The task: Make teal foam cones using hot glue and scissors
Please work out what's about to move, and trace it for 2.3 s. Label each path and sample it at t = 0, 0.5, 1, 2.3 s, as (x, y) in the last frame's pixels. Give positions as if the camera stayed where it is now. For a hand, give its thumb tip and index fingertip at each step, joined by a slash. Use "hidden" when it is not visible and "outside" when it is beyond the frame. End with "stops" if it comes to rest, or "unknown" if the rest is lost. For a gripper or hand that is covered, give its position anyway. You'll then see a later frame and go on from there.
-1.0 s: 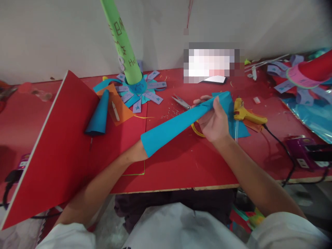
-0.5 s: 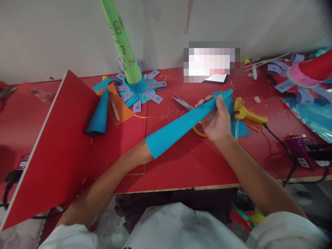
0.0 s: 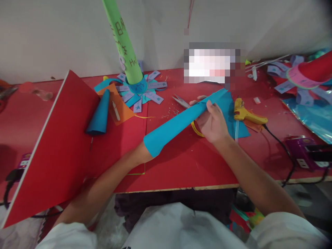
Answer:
long teal foam cone: (182, 122) (191, 114) (191, 140) (172, 138)
right hand: (209, 100)/(202, 100) (222, 94)/(216, 93) (201, 104)/(195, 102) (183, 120)/(182, 105)

